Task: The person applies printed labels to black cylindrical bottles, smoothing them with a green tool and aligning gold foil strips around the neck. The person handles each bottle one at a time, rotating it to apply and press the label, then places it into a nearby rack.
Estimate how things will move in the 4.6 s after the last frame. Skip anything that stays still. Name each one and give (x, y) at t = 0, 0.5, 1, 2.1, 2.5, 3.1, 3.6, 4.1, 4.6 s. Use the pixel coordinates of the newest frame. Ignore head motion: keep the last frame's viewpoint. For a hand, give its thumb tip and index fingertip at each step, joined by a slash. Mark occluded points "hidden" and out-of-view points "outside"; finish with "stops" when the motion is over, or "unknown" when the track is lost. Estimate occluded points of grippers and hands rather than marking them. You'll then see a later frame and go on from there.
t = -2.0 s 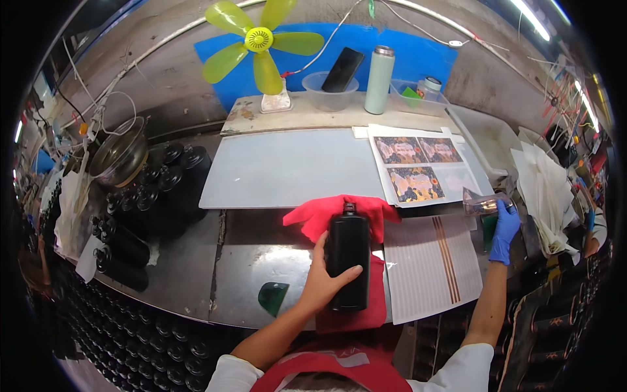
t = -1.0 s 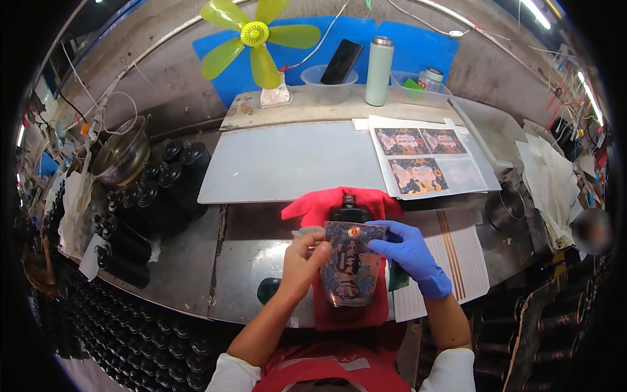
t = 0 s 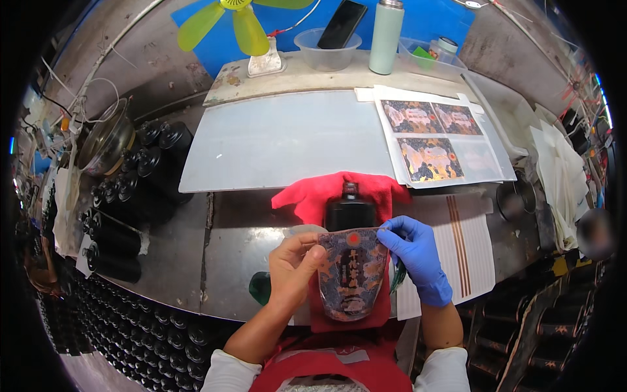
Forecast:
black cylindrical bottle: (350, 250) (350, 250) (350, 250) (349, 255) (347, 253) (355, 257) (362, 254) (341, 249) (350, 253)
printed label: (352, 272) (352, 261) (351, 259) (350, 254) (346, 254) (350, 257) (354, 253) (337, 249) (350, 253)
green scraper tool: (398, 273) (395, 259) (392, 256) (390, 313) (381, 316) (404, 289) (376, 292) (387, 310) (379, 318)
left hand: (325, 246)/(324, 238) (327, 220)/(327, 218) (319, 221)/(313, 208) (343, 268)/(326, 219) (339, 271)/(325, 221) (335, 279)/(307, 228) (358, 291)/(366, 257) (333, 280)/(318, 233) (332, 263)/(325, 219)
right hand: (379, 234)/(380, 232) (380, 218)/(380, 218) (380, 214)/(381, 214) (378, 276)/(389, 231) (366, 284)/(377, 237) (399, 244)/(391, 239) (378, 242)/(379, 229) (362, 286)/(374, 243) (360, 292)/(376, 240)

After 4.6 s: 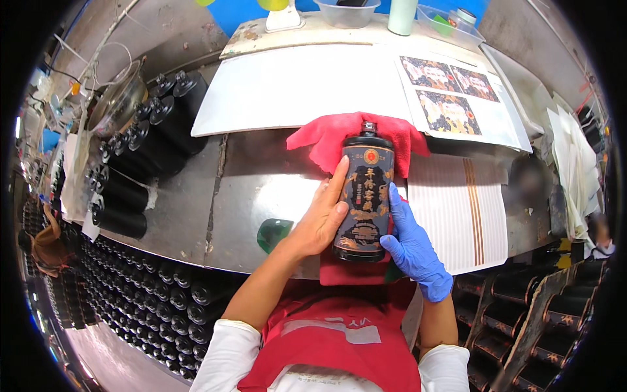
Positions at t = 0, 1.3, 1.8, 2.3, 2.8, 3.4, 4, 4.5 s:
green scraper tool: (393, 271) hidden hidden hidden (398, 296) (386, 279) (434, 225) (358, 162)
left hand: (347, 203)/(341, 159) (354, 207)/(332, 146) (352, 205)/(326, 144) (354, 188)/(341, 144) (346, 244)/(331, 196) (352, 255)/(328, 204) (357, 264)/(337, 211) (283, 247)/(267, 227)
right hand: (375, 240)/(393, 185) (369, 215)/(392, 157) (372, 203)/(396, 154) (376, 202)/(395, 158) (383, 253)/(398, 208) (363, 238)/(396, 182) (438, 222)/(439, 201) (381, 169)/(369, 167)

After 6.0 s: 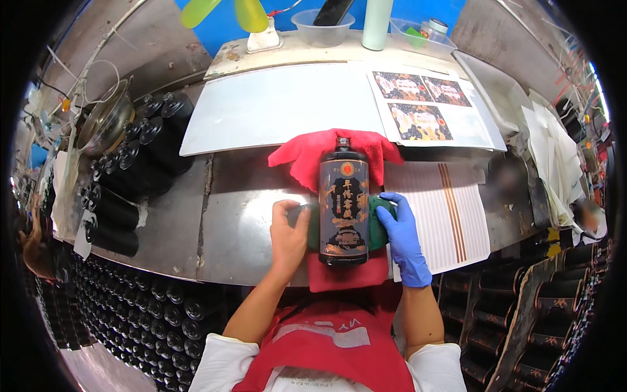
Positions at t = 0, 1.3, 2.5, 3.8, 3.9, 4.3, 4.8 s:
printed label: (344, 208) (344, 208) (343, 212) (355, 206) (360, 206) (351, 195) (360, 203)
green scraper tool: (379, 220) (357, 281) (339, 290) (361, 162) (369, 155) (390, 262) hidden
green scraper tool: (312, 224) (288, 239) (279, 247) stops
left hand: (305, 209)/(295, 206) (299, 248)/(280, 221) (321, 268)/(304, 218) (346, 272)/(311, 229) (348, 268)/(308, 223) (341, 268)/(311, 221) (344, 254)/(321, 218)
right hand: (380, 209)/(383, 197) (365, 288)/(366, 281) (359, 294)/(346, 286) (372, 166)/(368, 149) (373, 154)/(362, 138) (382, 264)/(382, 256) (370, 280)/(369, 271)

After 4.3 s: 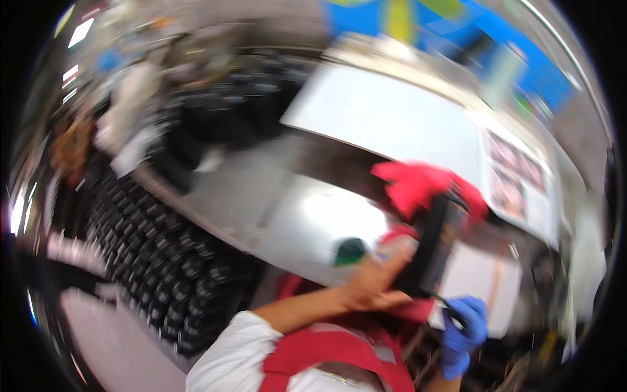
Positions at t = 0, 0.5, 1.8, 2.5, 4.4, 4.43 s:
black cylindrical bottle: (433, 245) (443, 248) (443, 254) stops
printed label: (447, 240) (455, 249) (454, 259) stops
green scraper tool: (451, 311) hidden hidden (488, 359) (454, 331) (455, 332)
left hand: (404, 299)/(405, 247) (414, 287)/(423, 250) (313, 272)/(302, 249) (341, 277)/(343, 257) (386, 267)/(398, 234) (385, 268)/(395, 234)
right hand: (441, 310)/(449, 304) (424, 319)/(432, 311) (493, 286)/(491, 270) (507, 352)/(503, 351) (476, 318)/(470, 320) (475, 318)/(470, 320)

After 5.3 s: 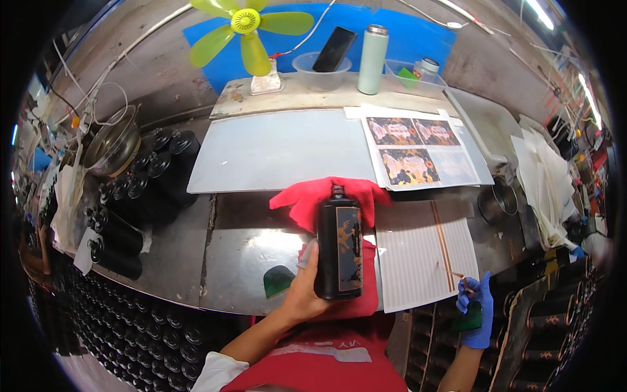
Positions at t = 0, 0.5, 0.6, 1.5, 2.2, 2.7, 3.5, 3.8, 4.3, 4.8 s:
printed label: (349, 248) (354, 248) (355, 249) (352, 247) (352, 247) (352, 247) (351, 244) (338, 255) (333, 253) hidden
green scraper tool: (468, 318) (476, 296) (474, 290) (446, 239) (440, 237) (441, 240) (432, 238) (419, 238) (413, 241) (397, 242)
gold foil strip: (444, 253) (423, 263) (416, 265) (364, 204) (368, 198) (369, 209) (365, 209) (357, 207) (353, 205) (345, 201)
left hand: (344, 293)/(315, 243) (344, 299)/(324, 251) (342, 298)/(327, 248) (318, 221)/(315, 222) (325, 209)/(321, 209) (321, 203)/(312, 204) (361, 294)/(343, 250) (350, 312)/(325, 251) (350, 299)/(361, 279) (351, 304)/(356, 271)
right hand: (487, 273)/(464, 282) (458, 264)/(460, 265) (452, 267)/(455, 265) (425, 210)/(426, 214) (422, 206)/(423, 210) (422, 209)/(425, 212) (412, 208)/(414, 213) (399, 209)/(401, 215) (389, 208)/(391, 215) (367, 208)/(368, 215)

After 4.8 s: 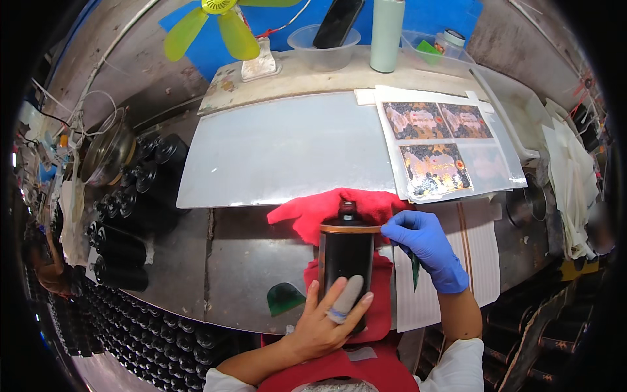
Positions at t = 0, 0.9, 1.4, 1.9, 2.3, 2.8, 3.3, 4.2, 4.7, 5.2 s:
printed label: hidden hidden hidden hidden (343, 276) (333, 277) (315, 262) (359, 275) (352, 272) (352, 271)
green scraper tool: (415, 269) (412, 271) (407, 272) (368, 243) (387, 246) (383, 248) (381, 246) (384, 249) (457, 339) (455, 327)
gold foil strip: (352, 229) (346, 229) (352, 231) (333, 226) (346, 225) (343, 226) (341, 224) (343, 223) (341, 217) (344, 218)
left hand: (360, 328)/(366, 298) (355, 335)/(326, 273) (344, 227)/(309, 184) (373, 334)/(353, 270) (345, 338)/(313, 268) (346, 340)/(314, 277) (346, 324)/(355, 299) (351, 336)/(319, 278) (346, 324)/(324, 275) (270, 296)/(259, 261)
right hand: (382, 227)/(383, 233) (390, 224)/(388, 231) (410, 261)/(403, 246) (373, 241)/(384, 214) (390, 234)/(394, 218) (384, 236)/(389, 220) (383, 232)/(388, 216) (387, 236)/(392, 220) (474, 316)/(466, 318) (464, 308)/(460, 307)

